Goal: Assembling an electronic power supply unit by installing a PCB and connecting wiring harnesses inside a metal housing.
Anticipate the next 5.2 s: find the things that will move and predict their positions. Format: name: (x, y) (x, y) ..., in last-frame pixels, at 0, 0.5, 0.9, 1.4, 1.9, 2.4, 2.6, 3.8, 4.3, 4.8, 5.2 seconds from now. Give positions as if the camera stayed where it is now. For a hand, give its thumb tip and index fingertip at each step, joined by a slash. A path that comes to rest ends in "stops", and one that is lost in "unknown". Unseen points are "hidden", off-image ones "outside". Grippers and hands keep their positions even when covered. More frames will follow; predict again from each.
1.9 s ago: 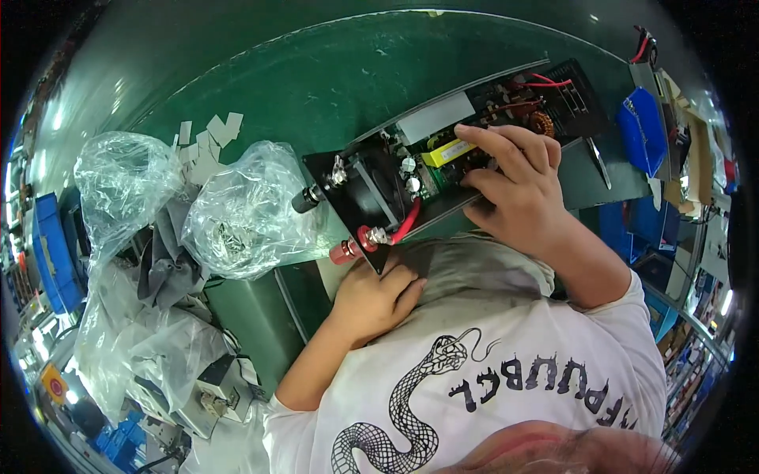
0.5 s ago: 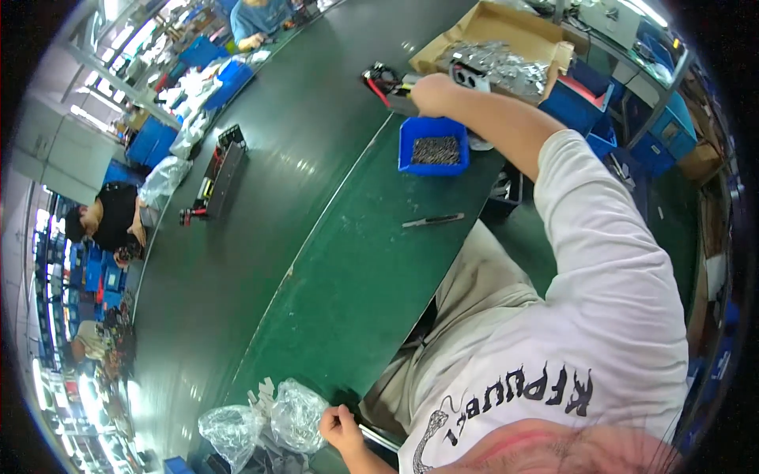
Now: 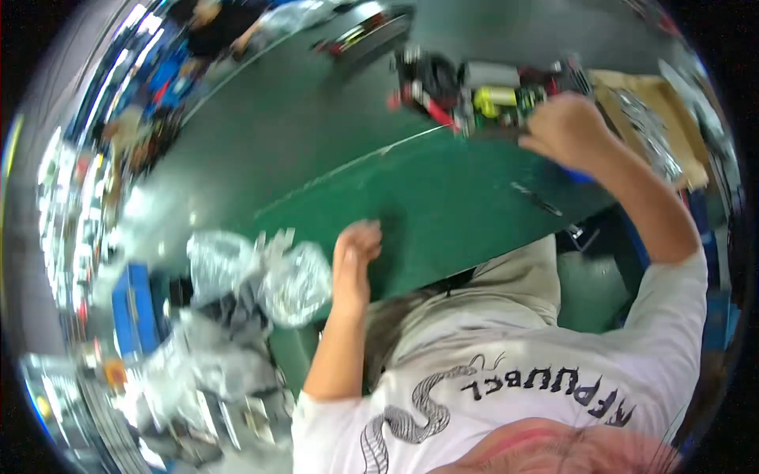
open power supply unit with fan and terminals: (492, 97) (414, 253) (427, 262) (427, 260) (417, 252) (421, 240) (427, 231) (442, 259) (447, 258) (429, 266) (428, 250)
left hand: (343, 248)/(362, 227) (377, 313)/(347, 252) (385, 312)/(356, 264) (386, 279)/(358, 253) (407, 297)/(355, 250) (421, 272)/(373, 228) (420, 268)/(374, 226) (426, 270)/(387, 216) (430, 266)/(382, 221) (384, 264)/(333, 240) (401, 253)/(349, 236)
right hand: (528, 145)/(545, 134) (461, 271)/(458, 267) (461, 273)/(461, 270) (462, 278)/(459, 266) (447, 282)/(450, 268) (446, 282)/(452, 262) (507, 213)/(510, 182) (521, 146)/(526, 176) (518, 147)/(524, 177) (520, 157)/(524, 185) (509, 191)/(504, 184)

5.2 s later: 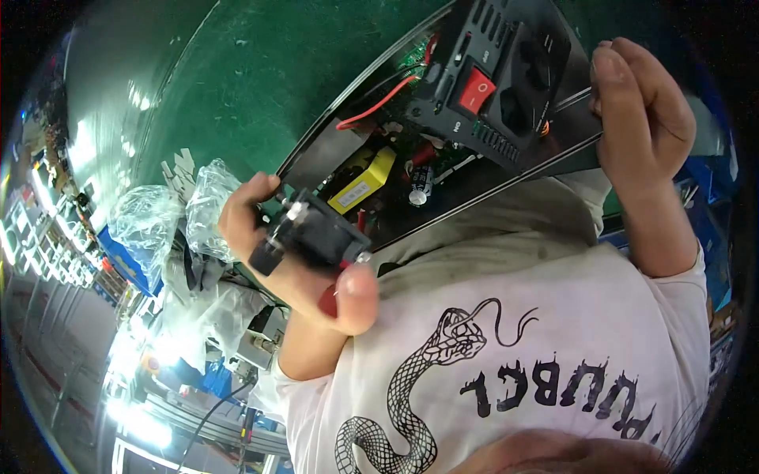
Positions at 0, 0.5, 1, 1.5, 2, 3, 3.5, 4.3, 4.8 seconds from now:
open power supply unit with fan and terminals: (409, 160) (423, 153) (422, 159) (418, 160) (432, 153) (436, 139) (446, 145) (441, 130) (433, 138)
left hand: (336, 274)/(245, 182) (421, 269)/(287, 162) (350, 338)/(269, 217) (331, 318)/(252, 223) (212, 241)/(205, 227) (447, 182)/(400, 125) (441, 175)/(391, 122) (401, 161)/(323, 106) (373, 116)/(352, 122)
right hand: (609, 74)/(597, 49) (619, 66)/(606, 88) (619, 66)/(612, 83) (600, 63)/(629, 101) (610, 67)/(616, 96) (620, 93)/(622, 112) (628, 95)/(621, 103) (615, 97)/(615, 109) (613, 109)/(619, 121)

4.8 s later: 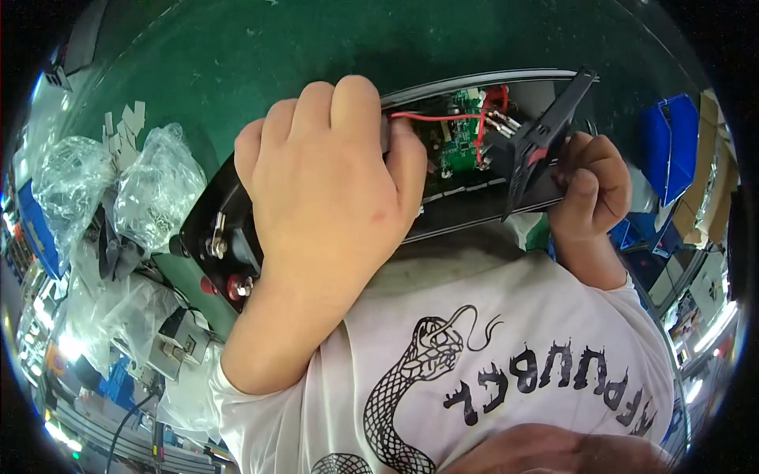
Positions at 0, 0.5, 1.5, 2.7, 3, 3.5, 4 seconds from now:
open power supply unit with fan and terminals: (421, 160) (418, 165) (423, 158) (412, 152) (410, 145) (390, 156) (390, 156)
left hand: (387, 124)/(365, 123) (364, 136)/(357, 97) unknown
right hand: (582, 173)/(579, 181) (589, 168)/(585, 178) (604, 173)/(583, 171) (595, 188)/(573, 179) (667, 165)/(675, 150) (669, 129)/(675, 117) unknown

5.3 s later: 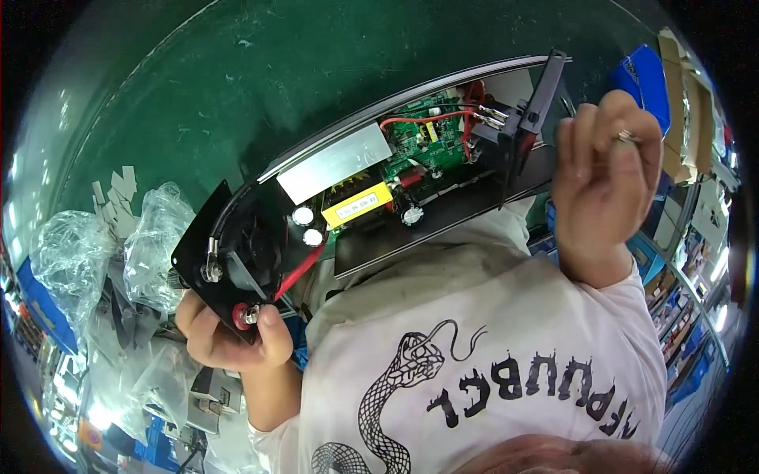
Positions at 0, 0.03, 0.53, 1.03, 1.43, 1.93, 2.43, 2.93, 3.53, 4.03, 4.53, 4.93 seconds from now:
open power supply unit with fan and terminals: (391, 180) (391, 180) (385, 178) (382, 169) (379, 171) (390, 182) (384, 183) (378, 177) (399, 168) (400, 168) (391, 147) (390, 144)
small metal screw: (625, 137) (625, 139) (573, 114) (572, 106) (580, 159) (583, 208) (598, 194) (620, 206) (606, 167) (593, 185) (532, 169) (586, 124)
left hand: (269, 319)/(203, 315) (268, 316)/(204, 311) (247, 302)/(216, 266) (245, 293)/(216, 265) (250, 305)/(202, 268) (265, 316)/(214, 271) (259, 309)/(210, 276) (236, 297)/(182, 266) (311, 298)/(248, 304) (374, 271)/(345, 302) (373, 231)/(330, 257) (298, 282)/(177, 284)
right hand: (641, 162)/(628, 131) (627, 155)/(613, 124) (573, 124)/(569, 109) (566, 111)/(565, 100) (571, 157)/(573, 144) (572, 212)/(584, 189) (595, 203)/(593, 178) (597, 213)/(617, 191) (588, 167)/(603, 156) (574, 189)/(588, 166) (534, 176)/(544, 170) (581, 136)/(591, 138)

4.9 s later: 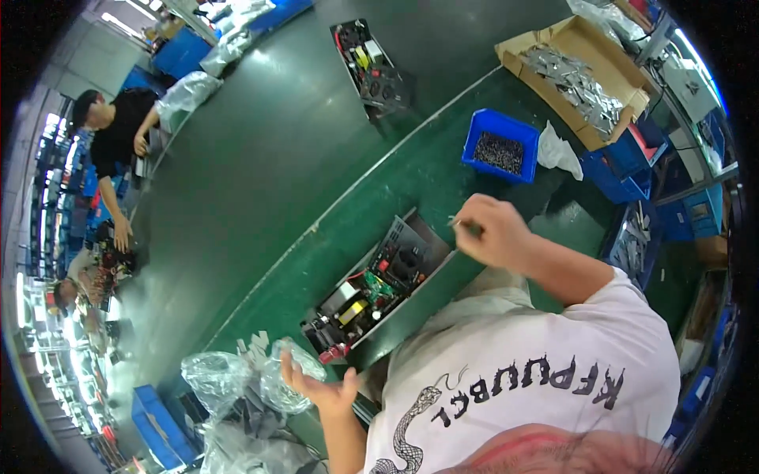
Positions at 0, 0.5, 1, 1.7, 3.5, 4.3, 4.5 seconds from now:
open power supply unit with fan and terminals: (374, 294) (375, 287) (383, 293) (382, 291) (372, 296) (363, 284) (359, 284)
open power supply unit with fan and terminals: (369, 69) (369, 69) (377, 38) (512, 59) hidden hidden hidden
left hand: (353, 368)/(292, 361) (342, 362)/(307, 351) (352, 365)/(321, 352) (351, 367)/(321, 350) (363, 358)/(280, 322) (346, 334)/(293, 293) (341, 322)/(286, 283)
right hand: (460, 227)/(460, 225) (471, 188)/(481, 186) (372, 62)/(364, 45) (518, 89)/(533, 79) (494, 352)/(468, 343) (397, 263)/(376, 228) (398, 265)/(376, 236)

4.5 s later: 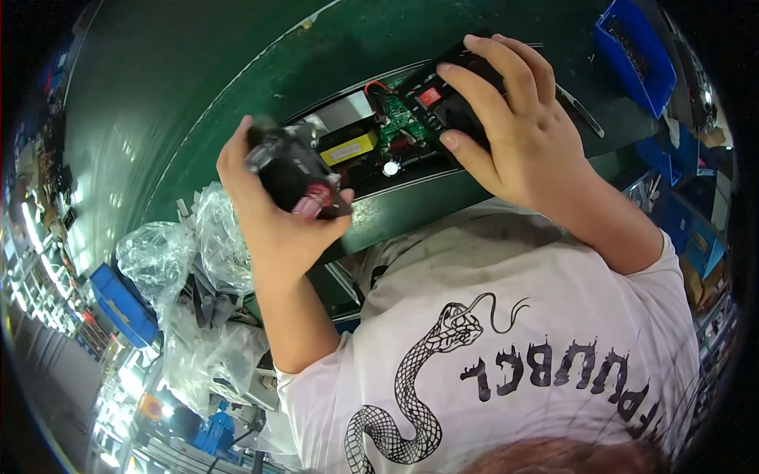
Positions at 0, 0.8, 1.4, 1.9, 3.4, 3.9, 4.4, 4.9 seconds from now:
open power supply unit with fan and terminals: (379, 136) (372, 157) (378, 173) (376, 161) (448, 140) (442, 146) (429, 147) (430, 153)
left hand: (336, 194)/(248, 125) (336, 237)/(266, 154) (356, 256)/(290, 184) (344, 226)/(282, 136) (420, 216)/(324, 112) (407, 215)/(315, 117) (376, 250)/(290, 155) (364, 249)/(281, 161)
right hand: (459, 129)/(446, 70) (450, 155)/(437, 92) (452, 160)/(439, 93) (445, 159)/(430, 102) (568, 113)/(585, 50) (533, 249)/(555, 217) (516, 174)/(529, 169) (479, 169)/(476, 157)

